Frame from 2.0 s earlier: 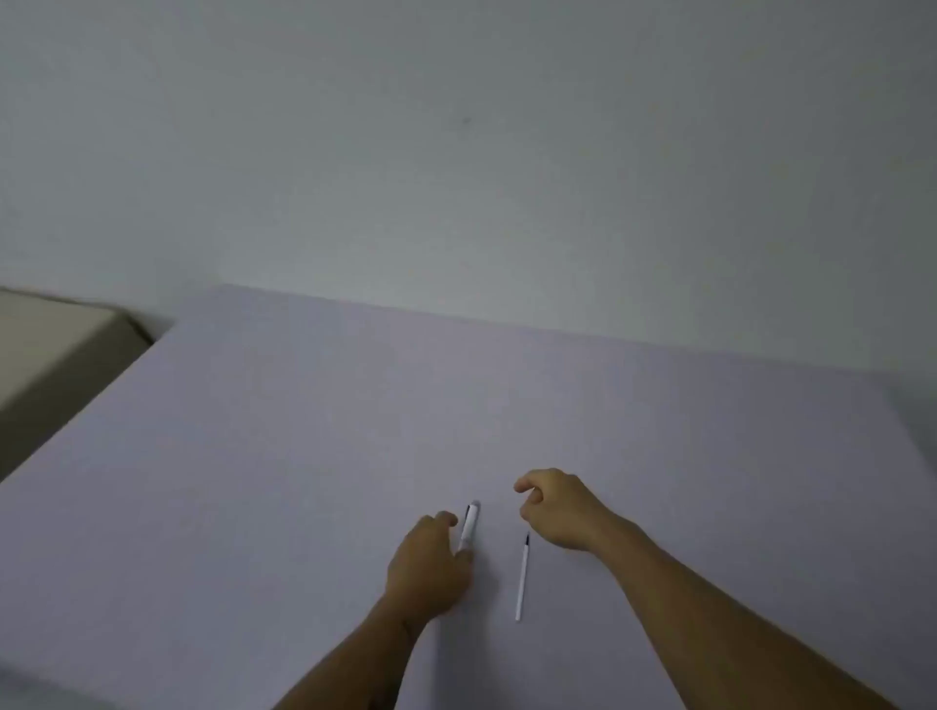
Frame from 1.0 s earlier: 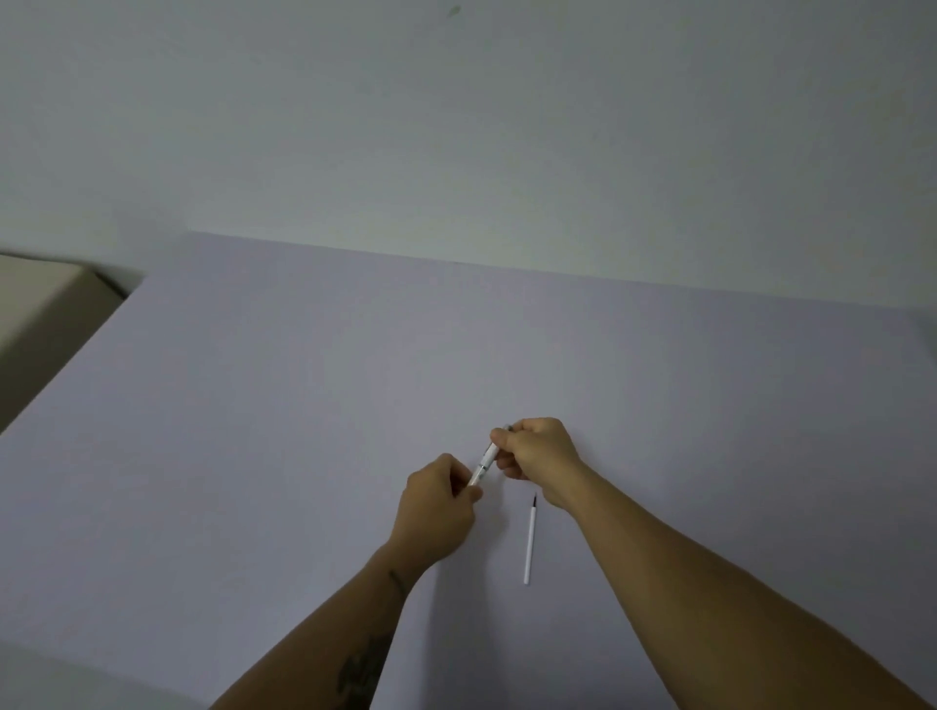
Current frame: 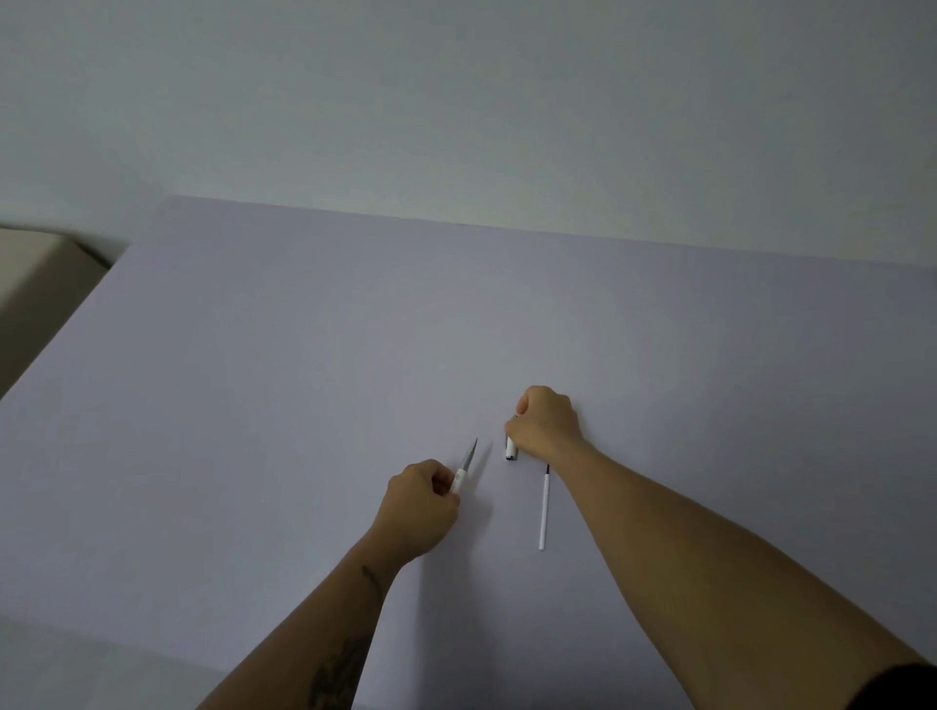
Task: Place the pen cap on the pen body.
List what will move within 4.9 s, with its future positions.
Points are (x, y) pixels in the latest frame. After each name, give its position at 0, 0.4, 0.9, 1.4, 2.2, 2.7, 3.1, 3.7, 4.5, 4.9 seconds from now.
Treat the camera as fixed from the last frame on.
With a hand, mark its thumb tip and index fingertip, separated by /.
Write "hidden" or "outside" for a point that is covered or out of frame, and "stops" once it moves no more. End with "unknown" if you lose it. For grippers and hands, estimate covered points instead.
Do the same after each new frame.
white pen barrel: (455, 487) (464, 481) (493, 485) (471, 484) (437, 484) (467, 477) (469, 481) (449, 507) (442, 506) (458, 497)
silver pen tip section: (468, 455) (478, 449) (510, 458) (498, 458) (470, 447) (498, 442) (500, 445) (482, 464) (475, 466) (487, 459)
left hand: (450, 494)/(456, 488) (463, 495)/(462, 485) (497, 492)/(493, 487) (463, 480)/(473, 489) (434, 477)/(445, 481) (464, 472)/(473, 477) (469, 477)/(475, 478) (453, 501)/(457, 501) (444, 497)/(449, 501) (461, 490)/(463, 492)
right hand: (523, 429)/(524, 421) (533, 444)/(523, 437) (516, 443)/(509, 452) (508, 447)/(491, 448) (473, 445)/(457, 439) (507, 431)/(487, 436) (505, 432)/(499, 439) (483, 453)/(477, 457) (474, 463)/(469, 472) (490, 451)/(483, 452)

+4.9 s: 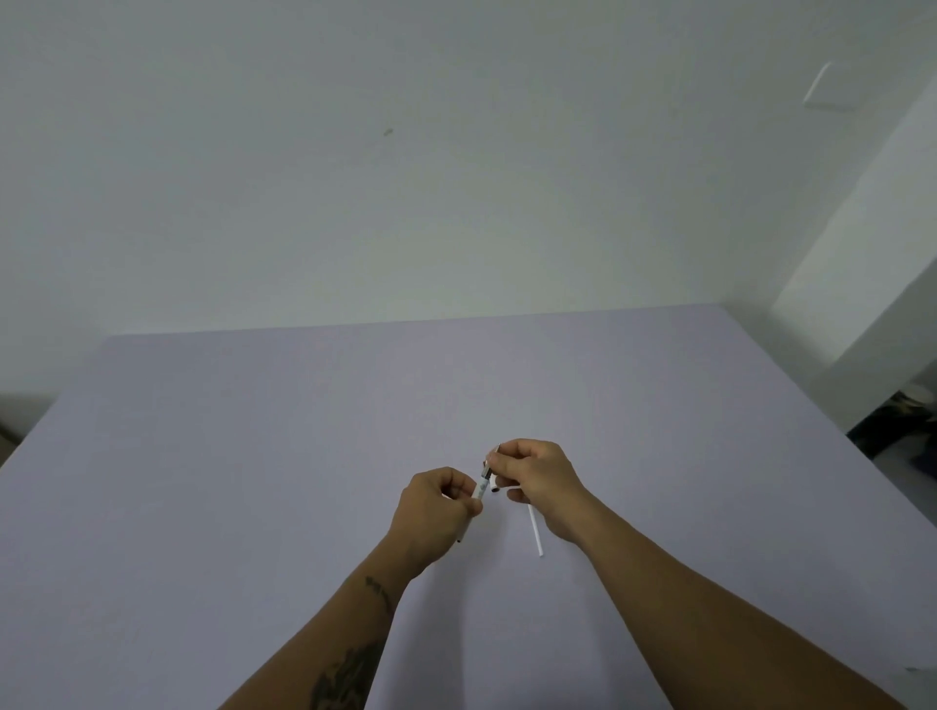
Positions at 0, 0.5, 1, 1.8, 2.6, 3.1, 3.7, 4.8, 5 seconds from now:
white pen barrel: (473, 507) (469, 507) (463, 520) stops
silver pen tip section: (489, 467) (473, 459) (476, 471) (474, 472) (480, 470) (480, 470) (479, 473) (498, 457) (517, 441)
left hand: (473, 501)/(477, 500) (466, 505)/(471, 501) (463, 515)/(468, 510) (459, 513)/(466, 510) (462, 514)/(468, 512) (462, 513)/(467, 511) (460, 515)/(466, 512) (460, 516)/(467, 511) (461, 522)/(467, 516)
right hand: (491, 458)/(485, 462) (480, 458)/(473, 459) (477, 466)/(466, 465) (476, 468)/(466, 469) (481, 470)/(470, 469) (483, 470)/(471, 470) (482, 472)/(469, 473) (497, 453)/(492, 458) (522, 436)/(513, 443)

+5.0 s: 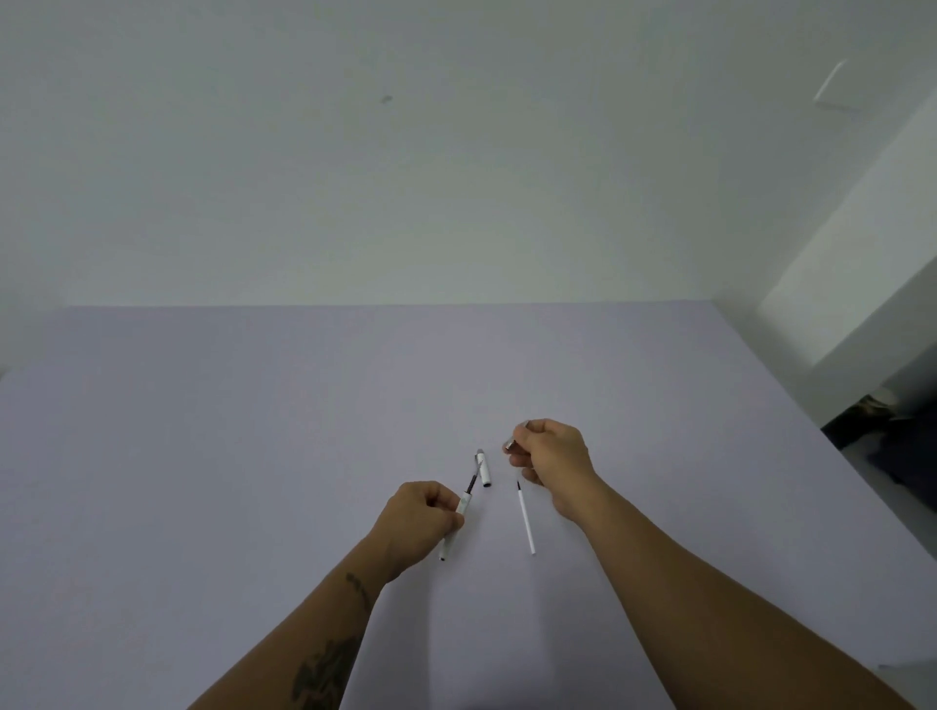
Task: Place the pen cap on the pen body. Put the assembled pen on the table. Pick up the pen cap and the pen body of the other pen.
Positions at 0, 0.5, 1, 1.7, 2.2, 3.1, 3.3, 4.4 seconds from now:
white pen barrel: (455, 523) (454, 503) (459, 502) (464, 496) (468, 509) (479, 511) (478, 513) (463, 525)
silver pen tip section: (515, 438) (508, 468) (497, 464) hidden hidden (500, 478) stops
clear refill with dark tip: (471, 485) (491, 422) (496, 410) (504, 436) (511, 477) (588, 477) (595, 476) (581, 461)
left hand: (455, 521)/(462, 515) (455, 498)/(459, 496) (460, 499)/(463, 495) (466, 498)/(467, 494) (465, 505)/(472, 506) (475, 512)/(480, 512) (474, 515)/(477, 516) (460, 527)/(466, 526)
right hand: (520, 432)/(511, 440) (517, 480)/(520, 487) (497, 470)/(512, 471) (489, 467)/(484, 472) (485, 469)/(480, 472) (559, 473)/(553, 484) (557, 494)/(557, 496) (528, 524)/(531, 517)

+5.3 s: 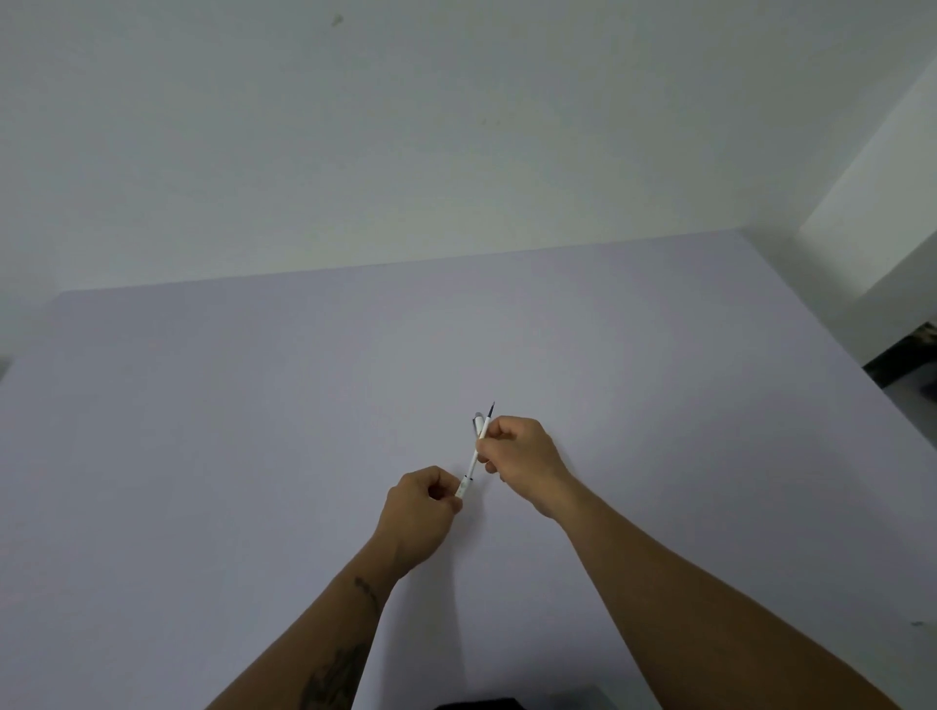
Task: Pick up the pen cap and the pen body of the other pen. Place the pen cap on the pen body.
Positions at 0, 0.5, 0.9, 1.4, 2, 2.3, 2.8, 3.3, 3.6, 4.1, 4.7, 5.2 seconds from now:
white pen barrel: (458, 498) (457, 488) (452, 473) (444, 474) (434, 489) (432, 486) (422, 492) (417, 494) (418, 496) (428, 497) (436, 499) (435, 503)
silver pen tip section: (497, 443) (497, 443) (497, 443) (499, 435) (472, 424) (458, 454) (450, 465) stops
white refill with black tip: (477, 447) (471, 444) (460, 448) (454, 450) (450, 458) hidden hidden hidden hidden hidden hidden hidden
left hand: (454, 498)/(461, 499) (453, 482)/(462, 484) (447, 477)/(450, 479) (445, 479)/(445, 477) (433, 492)/(433, 493) (426, 489)/(434, 487) (417, 490)/(428, 492) (412, 493)/(422, 497) (413, 495)/(423, 499) (419, 497)/(431, 500) (430, 497)/(440, 497) (432, 499)/(439, 501)
right hand: (487, 448)/(481, 456) (472, 456)/(472, 459) (519, 440)/(511, 422) (505, 449)/(506, 439) (480, 421)/(472, 426) (467, 450)/(457, 453) (458, 461)/(452, 464) (454, 465)/(447, 461) (447, 460)/(459, 484) (450, 455)/(459, 476) (452, 459)/(460, 476) (451, 463)/(453, 471)

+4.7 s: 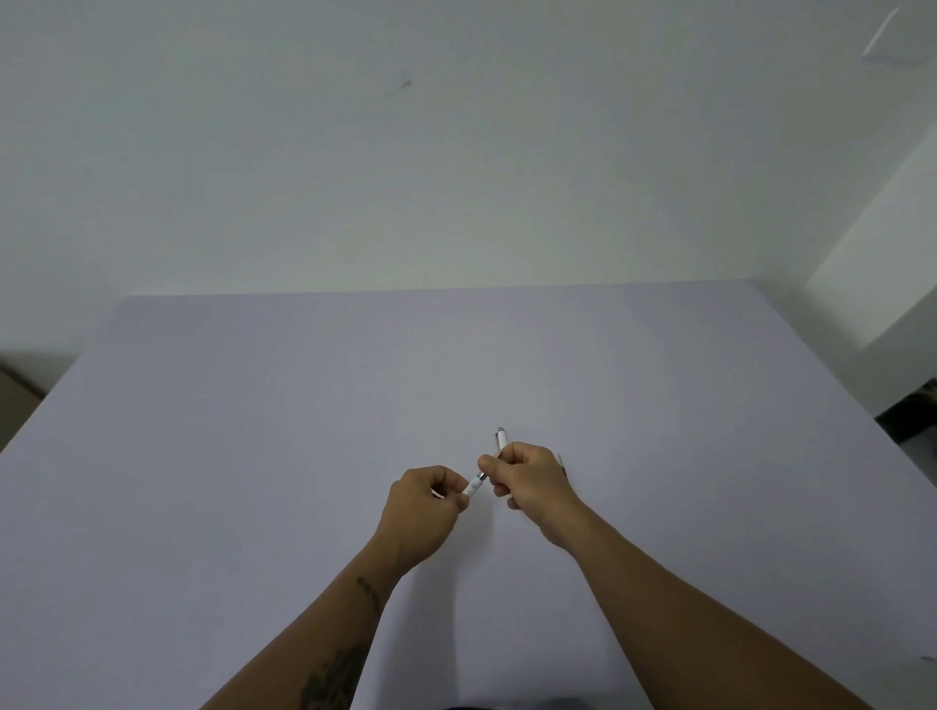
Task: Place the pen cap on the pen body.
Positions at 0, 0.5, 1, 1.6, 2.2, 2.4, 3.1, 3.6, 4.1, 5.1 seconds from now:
silver pen tip section: (486, 471) (483, 469) (481, 466) (478, 462) (474, 461) (471, 461) (466, 454) (465, 457) (471, 459) (473, 457)
right hand: (482, 459)/(489, 474) (480, 464)/(482, 471) (479, 460)/(477, 467) (472, 454)/(475, 462) (474, 454)/(468, 457) (468, 452)/(471, 459) (460, 444)/(458, 454) (461, 446)/(459, 456) (464, 449)/(467, 457) (468, 448)/(472, 454)

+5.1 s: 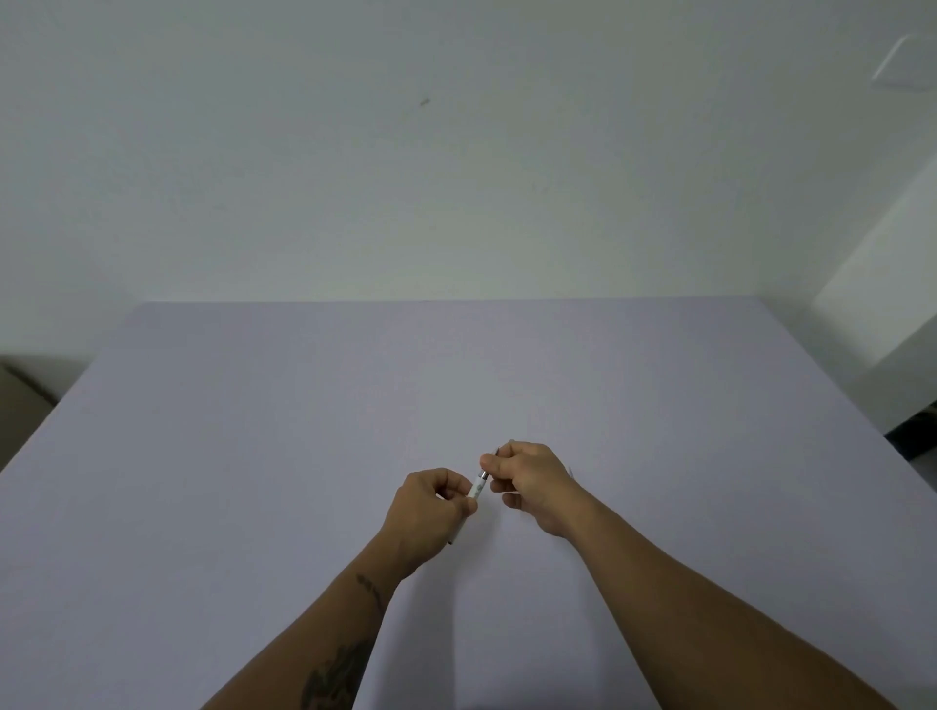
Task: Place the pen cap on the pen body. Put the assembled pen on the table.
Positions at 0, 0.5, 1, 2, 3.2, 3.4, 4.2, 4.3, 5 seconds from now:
white pen cap: (514, 447) (514, 447) (514, 447) (514, 447) (514, 447) (514, 447) (514, 447) (514, 447) (519, 426)
right hand: (483, 460)/(486, 466) (489, 464)/(473, 465) (483, 461)/(481, 471) (489, 470)/(485, 474) (494, 466)/(497, 471) (494, 459)/(489, 464) (530, 474)/(533, 459) (525, 465)/(533, 451) (513, 441)/(518, 448)

